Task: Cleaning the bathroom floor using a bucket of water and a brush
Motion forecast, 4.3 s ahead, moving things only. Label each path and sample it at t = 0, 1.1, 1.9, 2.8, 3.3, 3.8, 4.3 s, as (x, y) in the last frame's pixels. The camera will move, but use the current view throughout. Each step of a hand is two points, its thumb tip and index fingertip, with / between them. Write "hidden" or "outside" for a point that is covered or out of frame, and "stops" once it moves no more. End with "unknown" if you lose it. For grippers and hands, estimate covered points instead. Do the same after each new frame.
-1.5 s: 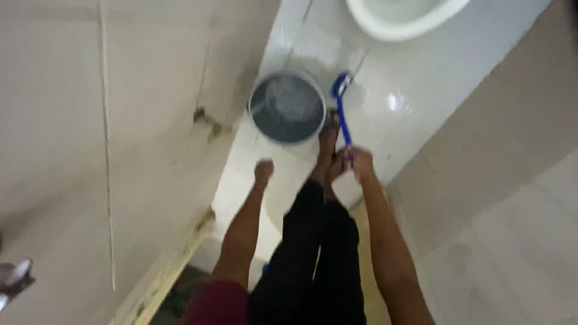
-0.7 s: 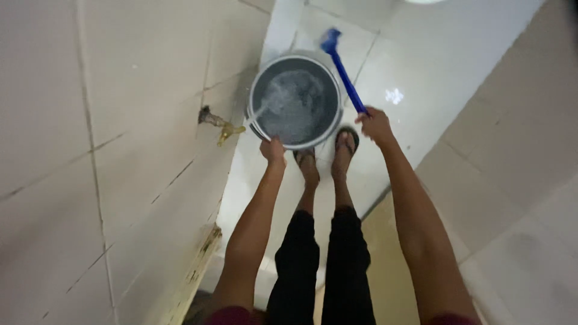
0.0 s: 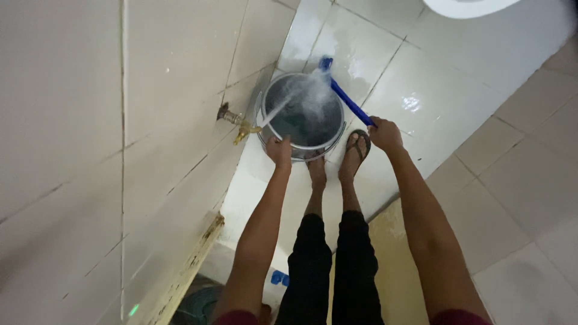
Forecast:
grey plastic bucket: (302, 114) (285, 165) (289, 167) (293, 126) (280, 162) (261, 196) (261, 192)
blue long-handled brush: (348, 98) (307, 104) (304, 113) (388, 145) (429, 173) (443, 160) (449, 162)
left hand: (286, 140)/(281, 145) (265, 196)/(263, 197) (270, 199)/(263, 202) (284, 143)/(280, 148) (258, 186)/(258, 185) (242, 216)/(239, 215) (265, 194)/(262, 194)
right hand: (369, 127)/(369, 119) (300, 124)/(297, 126) (311, 132)/(309, 137) (382, 170)/(380, 170) (420, 195)/(418, 199) (440, 191)/(441, 192) (444, 189)/(443, 192)

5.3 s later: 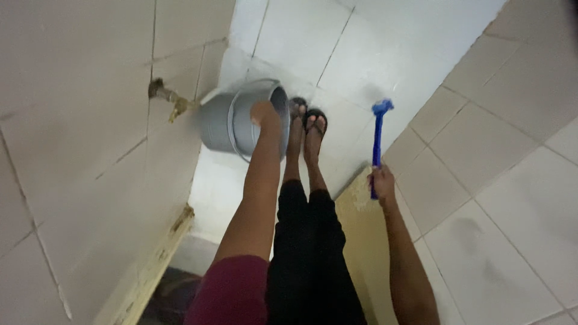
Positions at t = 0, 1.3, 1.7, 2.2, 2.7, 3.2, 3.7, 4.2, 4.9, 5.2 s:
grey plastic bucket: (242, 122) (244, 106) (262, 101) (290, 116) (242, 78) (237, 99) stops
blue long-handled brush: (377, 146) (380, 154) (385, 159) (378, 166) (375, 166) (349, 139) (314, 107) (325, 119) (333, 119) (329, 112)
left hand: (269, 115)/(267, 115) (262, 107)/(261, 110) (285, 113)/(286, 117) (254, 115)/(257, 120) (241, 120)/(229, 123) (233, 142)/(232, 145) (207, 154)/(213, 154) (169, 104)/(169, 101) (184, 74)/(192, 90) (186, 74)/(192, 90)
right hand: (375, 168)/(372, 169) (378, 177)/(372, 176) (381, 182)/(374, 182) (378, 186)/(370, 187) (370, 190)/(367, 186) (342, 159)/(342, 152) (316, 136)/(324, 124) (325, 140)/(334, 132) (335, 140)/(342, 133) (331, 137)/(338, 128)

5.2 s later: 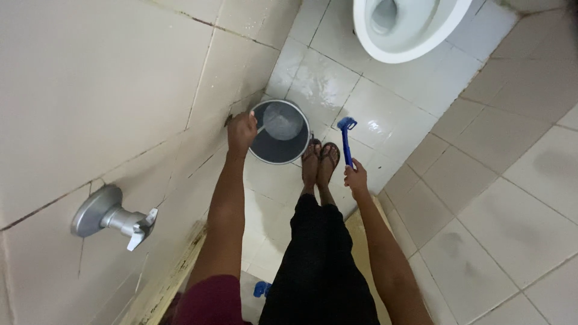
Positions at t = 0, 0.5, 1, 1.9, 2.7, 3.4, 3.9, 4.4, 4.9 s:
grey plastic bucket: (279, 132) (279, 132) (279, 132) (279, 132) (279, 132) (279, 132) (279, 132) (279, 132) (282, 151)
blue long-handled brush: (347, 146) (344, 142) (342, 143) (344, 149) (340, 149) (341, 146) (338, 137) (337, 132) (317, 126)
left hand: (252, 113)/(253, 124) (249, 112)/(253, 122) (227, 122)/(234, 120) (240, 141)/(248, 146) (244, 146)/(241, 133) (247, 140)/(242, 141) (246, 144)/(239, 139) (272, 164)/(273, 170) (281, 181)/(273, 179)
right hand: (348, 165)/(352, 159) (345, 160)/(350, 155) (344, 163)/(349, 157) (345, 168)/(350, 162) (341, 168)/(347, 162) (347, 169)/(347, 161) (347, 159)/(349, 153) (349, 152)/(348, 146) (336, 148)/(334, 141)

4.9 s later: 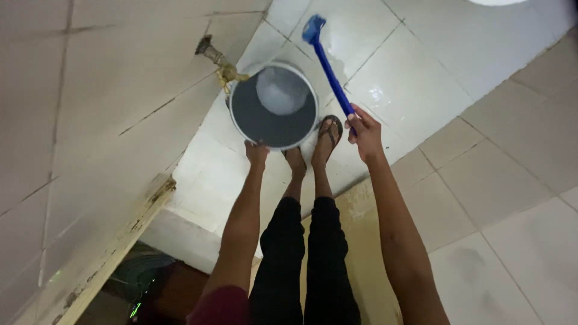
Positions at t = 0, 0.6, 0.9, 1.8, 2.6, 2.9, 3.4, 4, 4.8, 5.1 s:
grey plastic bucket: (274, 106) (272, 134) stops
blue long-handled brush: (331, 78) (311, 101) (301, 92) (277, 73) (307, 105) (307, 106) (310, 107) (300, 105) (374, 96) (440, 73)
brass tap handle: (224, 81) (224, 81) (224, 81) (224, 81) (224, 81) (222, 79) (217, 82) (205, 86) (253, 46) (253, 46)
left hand: (264, 143)/(255, 140) (257, 163)/(246, 161) (241, 136)/(243, 135) (257, 148)/(260, 146) (215, 95)/(225, 95) (223, 83)/(217, 76) (227, 87)/(218, 62) (225, 90)/(219, 61) (225, 108)/(208, 80) (174, 170)/(166, 170)
right hand: (351, 115)/(351, 105) (334, 139)/(333, 128) (313, 125)/(302, 116) (279, 106)/(276, 115) (321, 149)/(326, 150) (327, 154)/(325, 164) (325, 151)/(312, 154) (313, 146)/(300, 148) (400, 145)/(399, 146) (487, 106)/(486, 107)

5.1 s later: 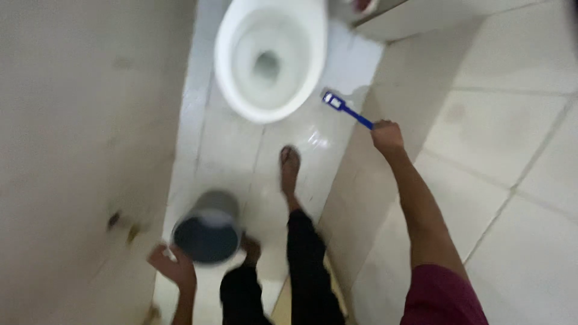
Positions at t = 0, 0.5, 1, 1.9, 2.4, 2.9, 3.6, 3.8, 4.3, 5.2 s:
grey plastic bucket: (209, 229) (209, 229) (209, 229) (231, 180) (229, 175) (231, 153) (220, 136) (221, 141) (229, 163) (241, 150)
blue long-handled brush: (354, 114) (307, 108) (305, 105) (426, 66) hidden hidden hidden hidden hidden hidden
left hand: (170, 246)/(165, 248) (288, 183)/(292, 181) (263, 218)/(265, 217) (226, 208)/(224, 209) (222, 192)/(217, 193) (224, 144)/(214, 142) (215, 164)/(209, 163) (218, 167)/(218, 171) (248, 152)/(235, 152) (310, 150)/(301, 137)
right hand: (378, 130)/(378, 130) (327, 106)/(326, 105) (323, 91)/(324, 81) (267, 202)/(271, 193) (277, 177)/(281, 182) (290, 169)/(290, 171) (267, 142)/(272, 143) (247, 191)/(250, 184) (264, 154)/(265, 156) (275, 176)/(279, 174)

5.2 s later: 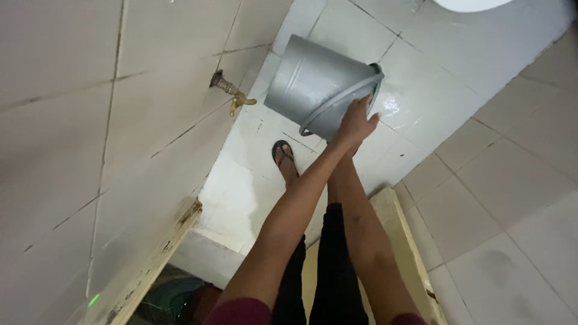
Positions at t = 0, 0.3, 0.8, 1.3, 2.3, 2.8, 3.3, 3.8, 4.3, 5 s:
grey plastic bucket: (322, 88) (333, 107) (296, 96) (293, 92) (293, 93) (291, 98) (294, 93) stops
left hand: (378, 114)/(370, 94) (319, 117)/(306, 107) (257, 103)/(253, 100) (233, 98)/(230, 84) (256, 92)/(246, 92) (256, 91)/(249, 93) (256, 84)/(250, 87) (255, 79)/(251, 85) (254, 80)/(251, 86) (254, 79)/(249, 82)
right hand: (323, 135)/(328, 135) (304, 159)/(314, 144) (339, 109)/(339, 105) (331, 108)/(333, 106) (330, 87)/(335, 90) stops

